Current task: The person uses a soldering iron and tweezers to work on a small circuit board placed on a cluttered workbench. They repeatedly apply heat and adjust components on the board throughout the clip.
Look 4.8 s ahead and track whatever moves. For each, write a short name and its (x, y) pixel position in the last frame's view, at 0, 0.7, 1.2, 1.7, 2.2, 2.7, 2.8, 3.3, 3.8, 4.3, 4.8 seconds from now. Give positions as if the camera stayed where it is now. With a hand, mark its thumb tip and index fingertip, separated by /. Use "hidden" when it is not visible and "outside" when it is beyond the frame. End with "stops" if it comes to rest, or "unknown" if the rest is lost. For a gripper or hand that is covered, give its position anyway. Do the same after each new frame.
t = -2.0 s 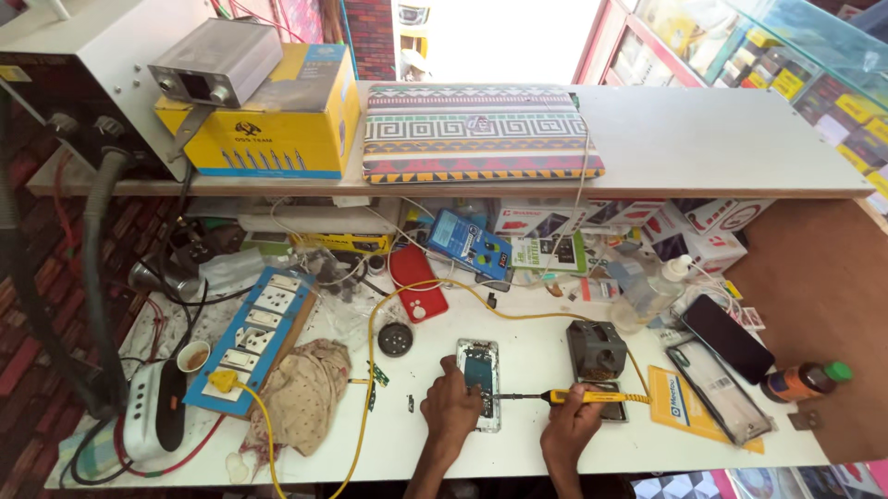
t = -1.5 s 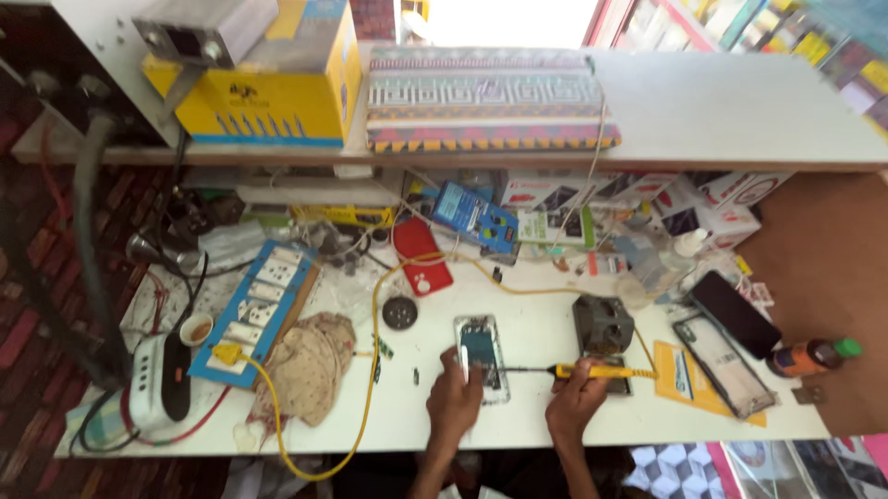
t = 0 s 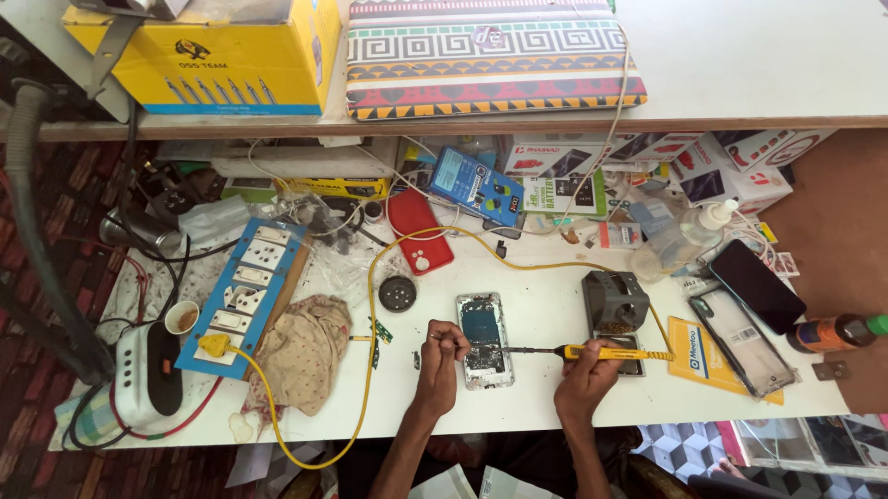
yellow soldering iron: (576, 352) (571, 355) (571, 353) (584, 357) (580, 360) (577, 363) (577, 362) (578, 362) (577, 354) (588, 368) (581, 362)
left hand: (446, 334)/(459, 338) (442, 332)/(457, 338) (450, 341)/(462, 349) (454, 339)/(455, 357) (450, 338)/(451, 354) (448, 337)/(454, 354) (448, 337)/(456, 352) (446, 331)/(456, 345) (444, 331)/(453, 347) (449, 335)/(451, 352) (448, 336)/(455, 354)
right hand: (594, 342)/(588, 344) (588, 344)/(582, 347) (589, 342)/(583, 347) (609, 350)/(604, 349) (605, 353)/(598, 352) (595, 352)/(594, 352) (596, 352)/(594, 350) (597, 354)/(595, 353) (591, 348)/(591, 350) (606, 363)/(609, 364) (597, 356)/(599, 359)

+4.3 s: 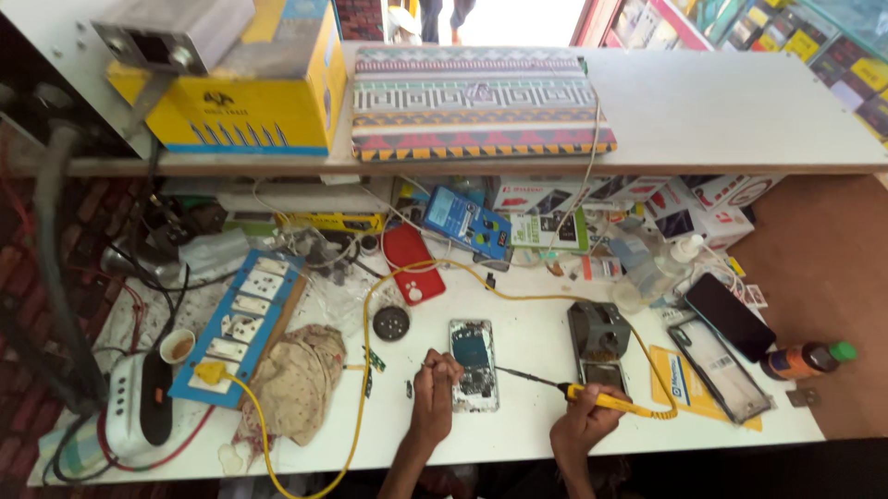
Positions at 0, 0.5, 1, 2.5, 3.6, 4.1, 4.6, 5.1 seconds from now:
yellow soldering iron: (576, 392) (569, 385) (568, 386) (553, 365) (583, 380) (568, 390) stops
right hand: (592, 386)/(595, 387) (583, 379)/(586, 382) (582, 379)/(585, 383) (550, 348)/(555, 358) (595, 370)/(592, 380) (581, 379)/(580, 386) (582, 382)/(580, 388) (582, 372)/(579, 385)

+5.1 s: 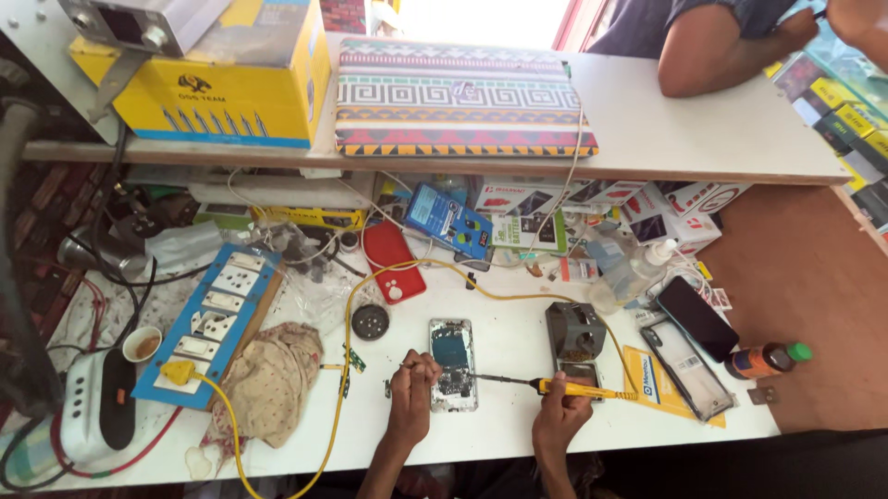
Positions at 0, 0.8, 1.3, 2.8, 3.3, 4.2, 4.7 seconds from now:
left hand: (419, 360)/(424, 379) (418, 357)/(424, 376) (420, 358)/(424, 377) (420, 359)/(429, 377) (419, 359)/(427, 377) (416, 359)/(426, 378) (378, 356)/(404, 357)

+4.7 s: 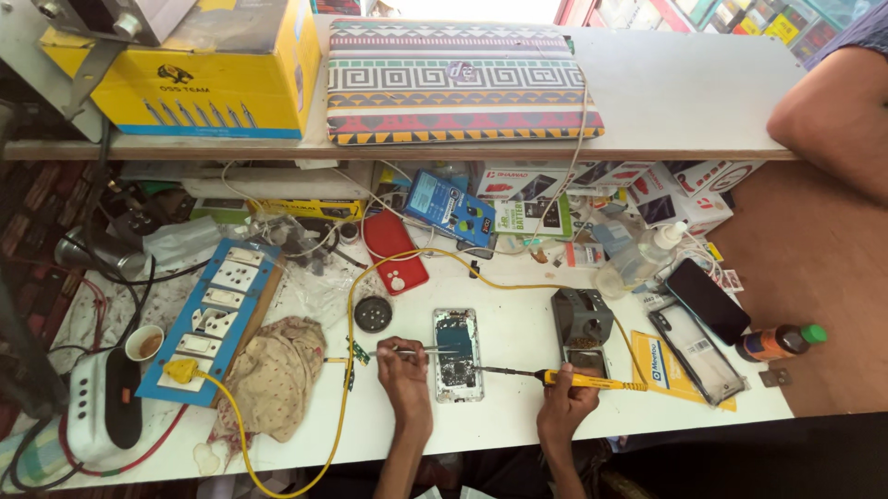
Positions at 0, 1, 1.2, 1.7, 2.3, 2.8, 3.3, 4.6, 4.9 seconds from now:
metal tweezers: (416, 352) (420, 353) (421, 355) (429, 358) stops
left hand: (379, 351)/(405, 350) (405, 343)/(418, 346) (413, 346)/(421, 347) (421, 349)/(434, 354) (428, 351)/(434, 367) stops

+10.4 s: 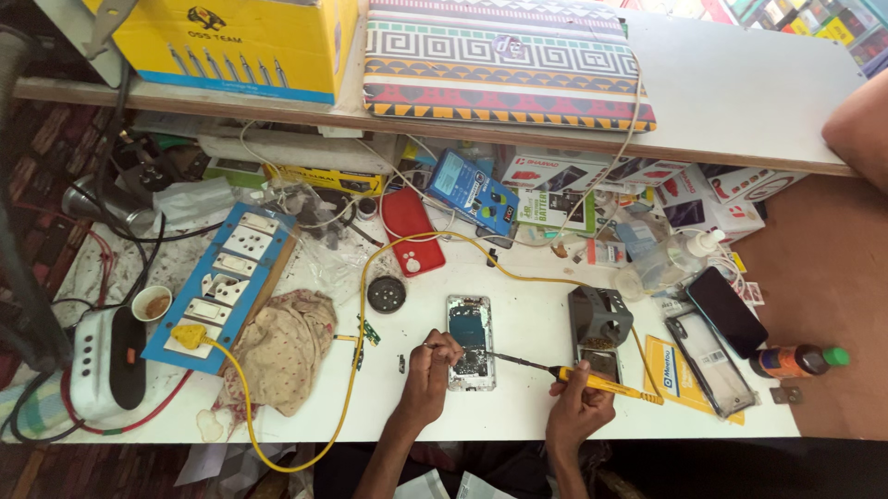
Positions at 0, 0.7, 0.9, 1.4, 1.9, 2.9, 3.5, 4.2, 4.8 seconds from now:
yellow soldering iron: (569, 374) (569, 374) (568, 378) (566, 375) (576, 376) (571, 374) (568, 369) (572, 393) (569, 390)
right hand: (584, 363)/(577, 372) (582, 362)/(578, 372) (581, 364)/(576, 377) (580, 358)/(576, 376) (593, 362)/(583, 377) (584, 361)/(575, 372) (582, 358)/(571, 367) (590, 381)/(582, 387) (584, 379)/(578, 385)

